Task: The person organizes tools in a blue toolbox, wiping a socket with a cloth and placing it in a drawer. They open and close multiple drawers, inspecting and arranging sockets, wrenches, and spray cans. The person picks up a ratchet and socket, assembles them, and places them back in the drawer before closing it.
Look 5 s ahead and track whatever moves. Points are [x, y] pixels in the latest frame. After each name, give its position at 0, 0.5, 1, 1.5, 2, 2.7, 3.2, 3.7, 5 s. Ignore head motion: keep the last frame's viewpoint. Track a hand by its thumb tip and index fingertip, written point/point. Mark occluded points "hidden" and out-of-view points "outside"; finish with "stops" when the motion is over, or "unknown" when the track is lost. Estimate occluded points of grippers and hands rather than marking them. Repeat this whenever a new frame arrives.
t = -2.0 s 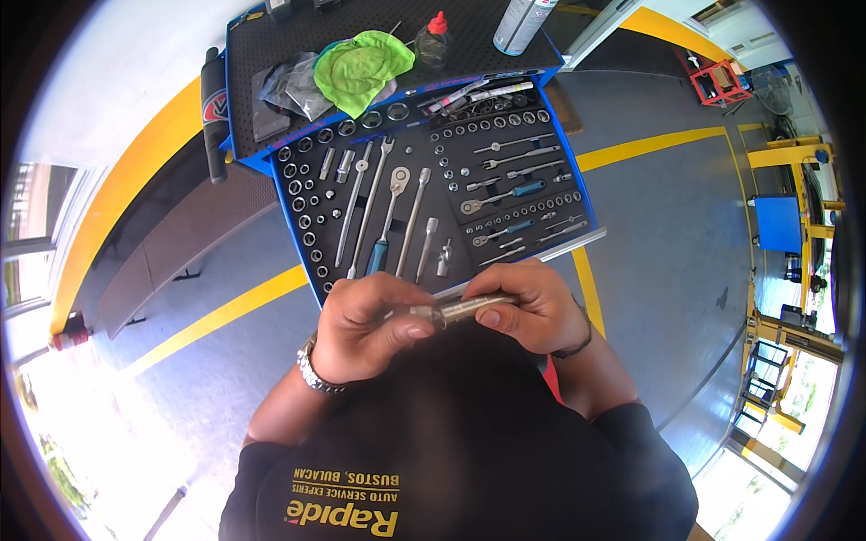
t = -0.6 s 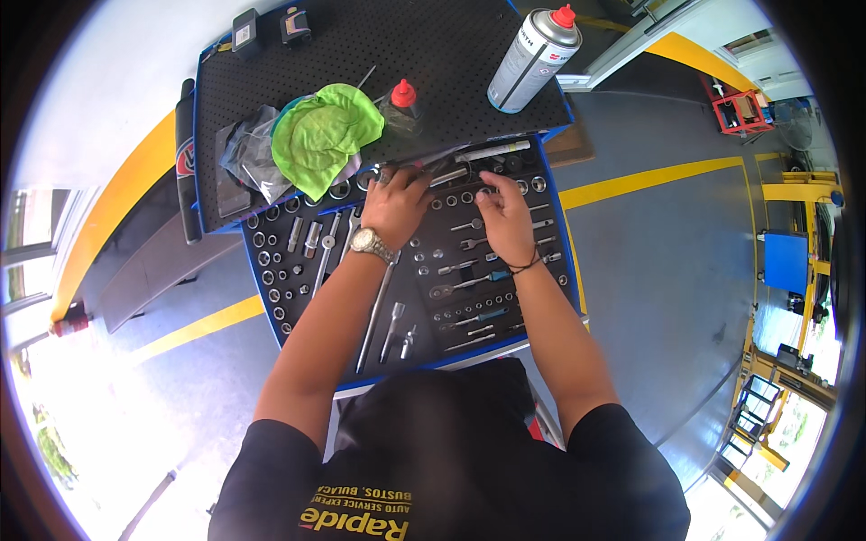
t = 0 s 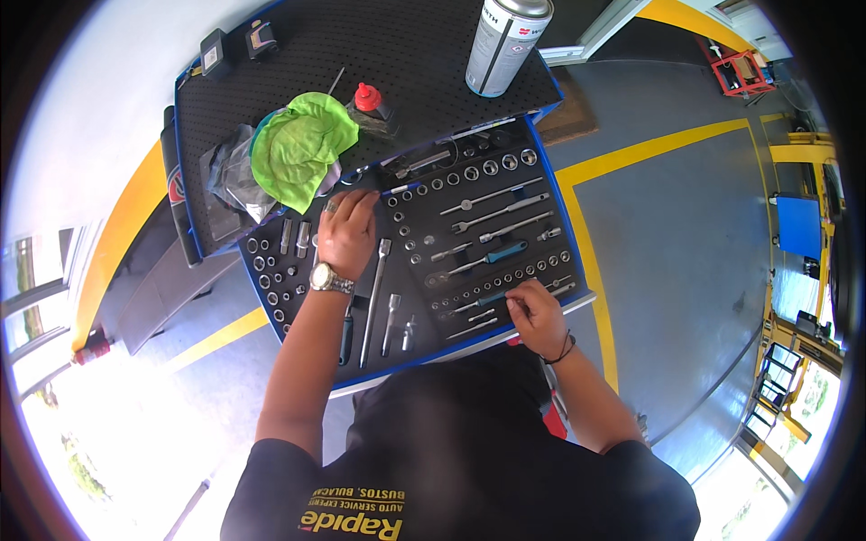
blue drawer with socket set: [413, 254] [413, 254] [408, 247] [392, 205] [388, 174] stops
green cloth: [302, 147] [302, 147] [302, 147] [302, 147] [317, 140] [249, 83] [314, 70] [294, 71] [283, 83]
left hand: [368, 209]/[376, 194] [437, 178]/[441, 169] [411, 332]/[410, 323] [355, 260]/[345, 245] [290, 131]/[282, 109] [229, 90]/[243, 72] [283, 76]/[282, 68] [282, 92]/[286, 81] [402, 286]/[409, 264]
right hand: [511, 302]/[511, 296] [501, 305]/[504, 299] [497, 289]/[504, 286] [454, 227]/[455, 212] [435, 190]/[441, 159] [409, 238]/[414, 219] [484, 294]/[491, 295] [523, 362]/[524, 365] [475, 390]/[482, 395]

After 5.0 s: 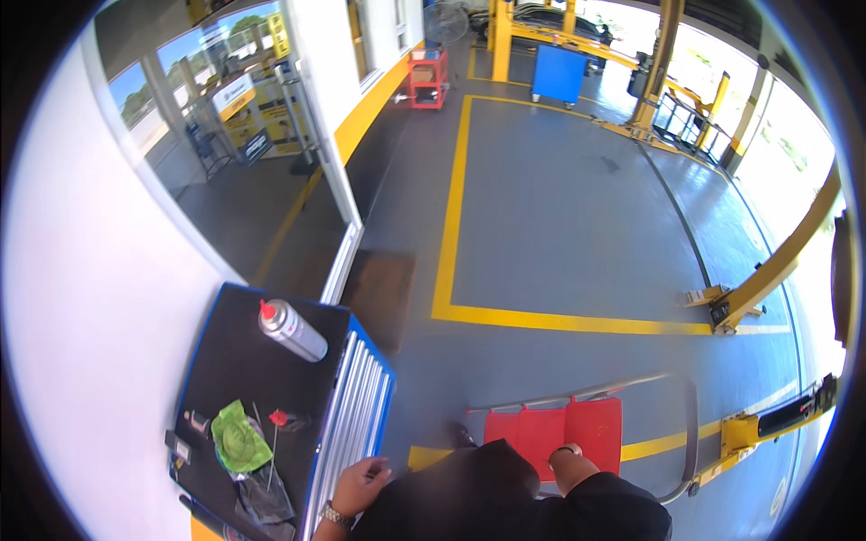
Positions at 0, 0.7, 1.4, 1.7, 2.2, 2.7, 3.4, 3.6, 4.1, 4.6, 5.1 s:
left hand: [390, 474]/[384, 462] [319, 475]/[333, 471] [305, 484]/[321, 472] [318, 508]/[323, 502] [313, 502]/[318, 497] [298, 503]/[312, 497] [297, 503]/[313, 499] [298, 504]/[316, 500] [297, 504]/[321, 494] [334, 486]/[338, 484] [251, 458]/[245, 450]
right hand: [552, 466]/[563, 462] [557, 462]/[565, 443] [380, 372]/[375, 345] [352, 382]/[353, 341] [508, 376]/[510, 372] [500, 374]/[501, 371] [487, 388]/[492, 402] [493, 391]/[495, 402] [514, 376]/[520, 375] [556, 372]/[560, 364] [533, 354]/[535, 354]

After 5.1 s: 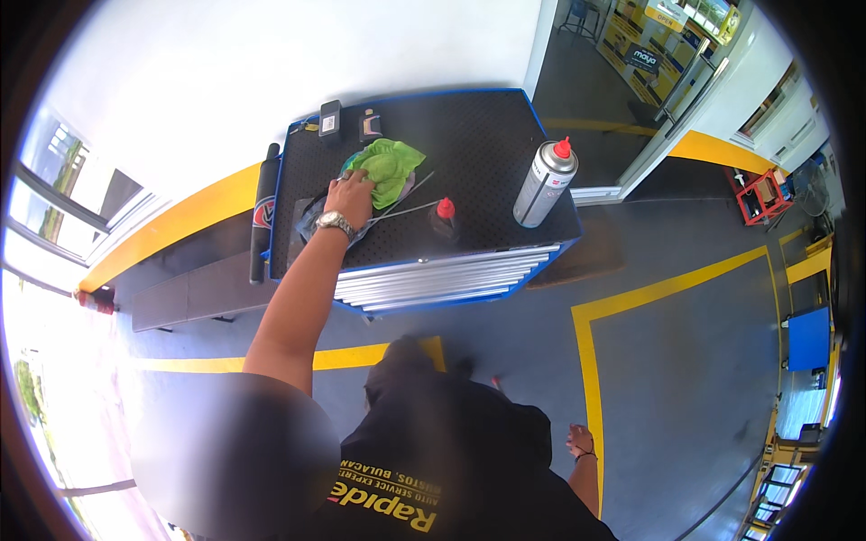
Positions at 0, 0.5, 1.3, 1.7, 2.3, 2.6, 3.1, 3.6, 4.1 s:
green cloth: [386, 170] [344, 199] [365, 206] stops
clear plastic bag: [314, 220] [339, 237] [329, 194] [305, 164] [543, 311] [535, 370] [521, 384] [497, 388] [585, 336]
white zip ties: [406, 204] [406, 204] [406, 204] [406, 204] [406, 204] [445, 174] [460, 174] [532, 351] [622, 353]
left hand: [366, 192]/[371, 184] [323, 223]/[326, 208] [346, 202]/[336, 187] [303, 154]/[300, 145] [482, 345]/[490, 332] [426, 192]/[420, 183] [432, 190]/[429, 190] [469, 341]/[474, 330] [422, 244]/[432, 210]
right hand: [571, 425]/[570, 426] [546, 440]/[544, 444] [556, 413]/[554, 417] [564, 425]/[562, 428] [527, 343]/[526, 325] [556, 349]/[553, 333] [538, 366]/[542, 352] [494, 350]/[492, 341] [599, 346]/[590, 343]

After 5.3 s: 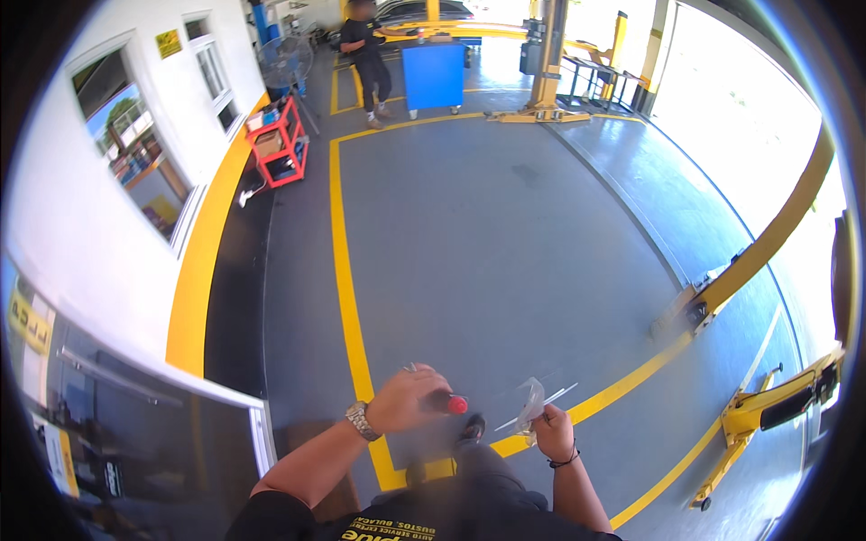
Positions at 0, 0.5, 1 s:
clear plastic bag: [529, 407] [563, 287] [555, 206]
white zip ties: [544, 403] [565, 286] [573, 210]
small bottle with red cap: [445, 403] [509, 282] [520, 191]
left hand: [443, 419]/[445, 399] [506, 302]/[504, 285] [517, 206]/[517, 198]
right hand: [531, 418]/[525, 417] [561, 291]/[555, 292] [571, 209]/[571, 214]

